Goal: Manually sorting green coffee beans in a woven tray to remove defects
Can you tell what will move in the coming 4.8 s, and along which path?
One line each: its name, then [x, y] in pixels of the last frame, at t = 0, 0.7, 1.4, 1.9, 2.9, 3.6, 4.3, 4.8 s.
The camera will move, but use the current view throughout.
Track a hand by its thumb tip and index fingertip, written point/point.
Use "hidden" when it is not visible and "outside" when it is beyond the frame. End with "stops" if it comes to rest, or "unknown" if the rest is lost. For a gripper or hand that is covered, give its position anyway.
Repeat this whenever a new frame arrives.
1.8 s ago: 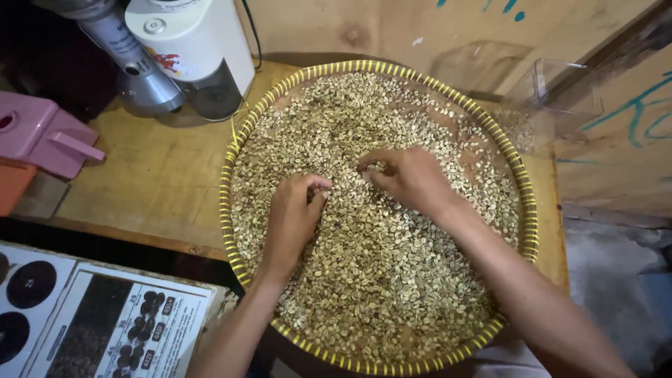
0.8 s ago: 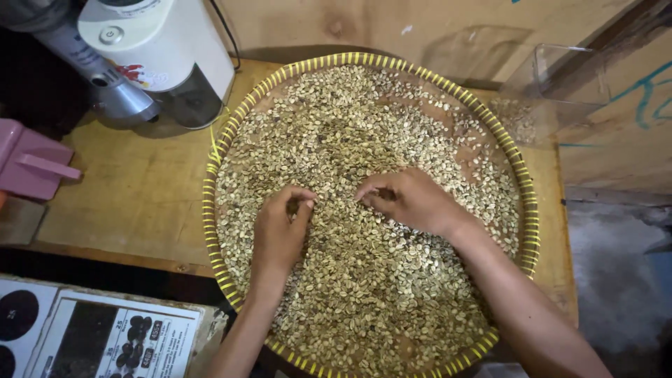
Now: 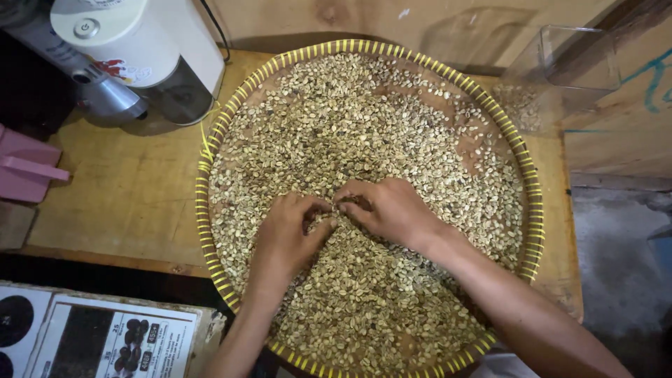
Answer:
left hand: [328, 228]/[326, 212] [321, 228]/[325, 223] [308, 222]/[314, 216] [305, 222]/[309, 214] [296, 203]/[298, 196] [345, 234]/[339, 207] [345, 219]/[339, 202] [366, 252]/[364, 224]
right hand: [346, 212]/[340, 211] [357, 218]/[349, 217] [336, 225]/[339, 226] [339, 235]/[333, 227] [314, 253]/[313, 254] [365, 162]/[366, 183] [372, 197]/[373, 201] [392, 238]/[380, 221]

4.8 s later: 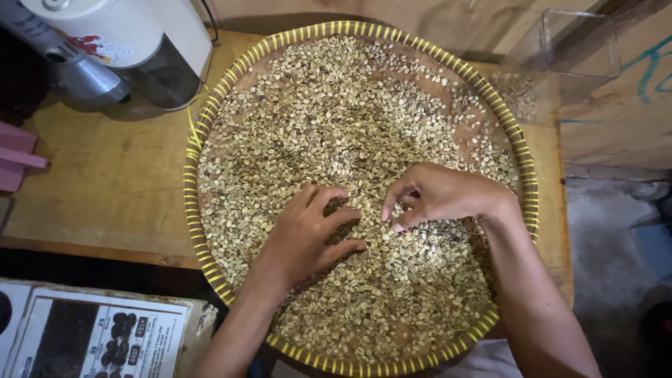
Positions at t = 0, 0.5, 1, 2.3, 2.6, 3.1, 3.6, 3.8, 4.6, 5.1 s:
left hand: [361, 244]/[359, 215] [360, 239]/[359, 216] [372, 258]/[373, 217] [331, 214]/[324, 193] [302, 197]/[310, 191] [308, 197]/[310, 193] [304, 197]/[308, 189] [338, 211]/[332, 202] [346, 231]/[335, 229] [343, 228]/[339, 221]
right hand: [387, 229]/[376, 212] [386, 229]/[380, 217] [395, 180]/[376, 180] [348, 197]/[356, 182] [371, 162]/[379, 154] [352, 212]/[328, 208] [375, 190]/[364, 185] [368, 197]/[358, 193] [372, 212]/[358, 196] [361, 218]/[351, 205]

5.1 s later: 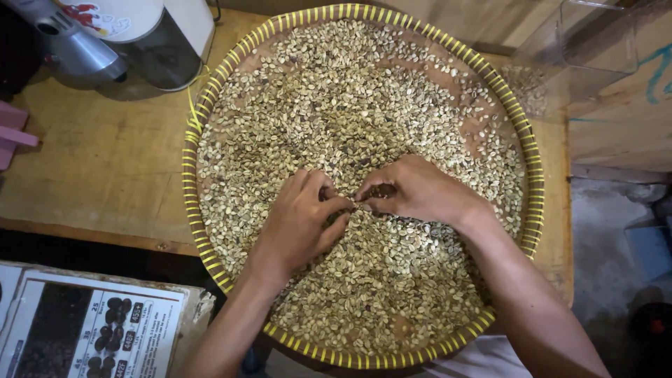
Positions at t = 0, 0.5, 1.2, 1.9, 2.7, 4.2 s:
left hand: [347, 218]/[343, 211] [348, 220]/[344, 213] [349, 223]/[341, 220] [385, 223]/[390, 216] [377, 223]/[378, 219] [331, 181]/[343, 163]
right hand: [366, 208]/[356, 195] [372, 207]/[358, 188] [384, 166]/[371, 164] [429, 110]/[427, 120] [410, 117]/[390, 120] [437, 107]/[416, 100]

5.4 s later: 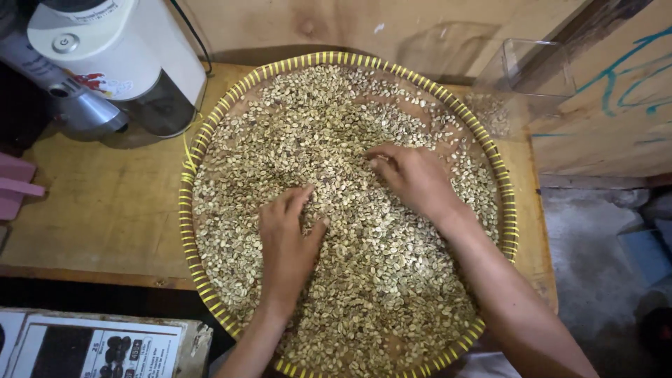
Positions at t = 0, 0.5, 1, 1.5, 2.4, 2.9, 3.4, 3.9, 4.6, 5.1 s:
left hand: [326, 222]/[314, 188] [305, 221]/[301, 186] [304, 220]/[295, 189] [307, 220]/[301, 192] [308, 218]/[311, 205] [311, 215]/[310, 197] [308, 216]/[311, 194] [319, 216]/[316, 192] [339, 221]/[334, 202] [325, 219]/[328, 207]
right hand: [369, 171]/[362, 161] [346, 206]/[325, 202] [332, 190]/[322, 183] [316, 203]/[306, 195] [315, 206]/[303, 199] [313, 204]/[309, 196] [334, 180]/[319, 181] [359, 153]/[369, 172] [388, 133]/[390, 147] [374, 156]/[369, 182]

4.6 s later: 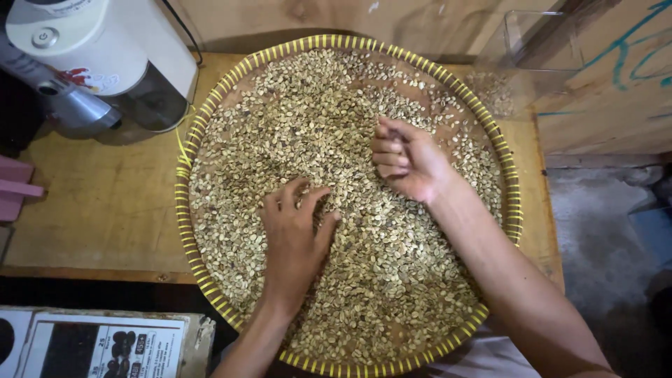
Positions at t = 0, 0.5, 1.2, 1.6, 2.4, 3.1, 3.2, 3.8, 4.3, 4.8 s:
left hand: [336, 212]/[330, 193] [322, 210]/[325, 198] [338, 218]/[340, 201] [340, 219]/[339, 210] [340, 219]/[339, 216] [330, 209]/[331, 208] [328, 210]/[330, 208] [324, 206]/[327, 194] [335, 212]/[335, 195] [347, 227]/[348, 218]
right hand: [384, 119]/[386, 133] [369, 144]/[365, 171] [359, 213]/[355, 208] [359, 206]/[351, 201] [350, 212]/[343, 203] [337, 209]/[328, 197] [338, 204]/[331, 197] [354, 185]/[345, 192] [363, 165]/[359, 177] [398, 114]/[370, 117]

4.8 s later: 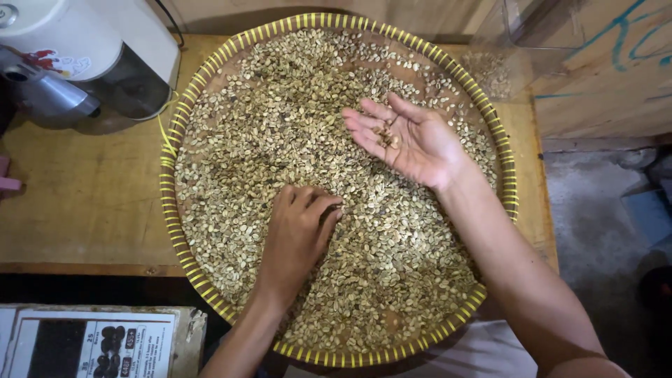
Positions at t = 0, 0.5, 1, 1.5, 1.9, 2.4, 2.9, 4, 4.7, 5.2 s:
small handful of defective coffee beans: [385, 136] [404, 121] [437, 106] hidden hidden hidden hidden hidden hidden hidden
left hand: [339, 216]/[340, 207] [340, 217]/[341, 207] [346, 216]/[345, 198] [345, 219]/[345, 199] [346, 220]/[346, 203] [344, 222]/[344, 201] [344, 223]/[346, 204] [288, 184]/[291, 166] [269, 103]/[280, 90] [344, 182]/[383, 173]
right hand: [390, 96]/[361, 100] [421, 79]/[381, 68] [450, 55]/[413, 38] outside outside outside outside [374, 198]/[347, 141] [410, 244]/[401, 191] [407, 248]/[383, 164]

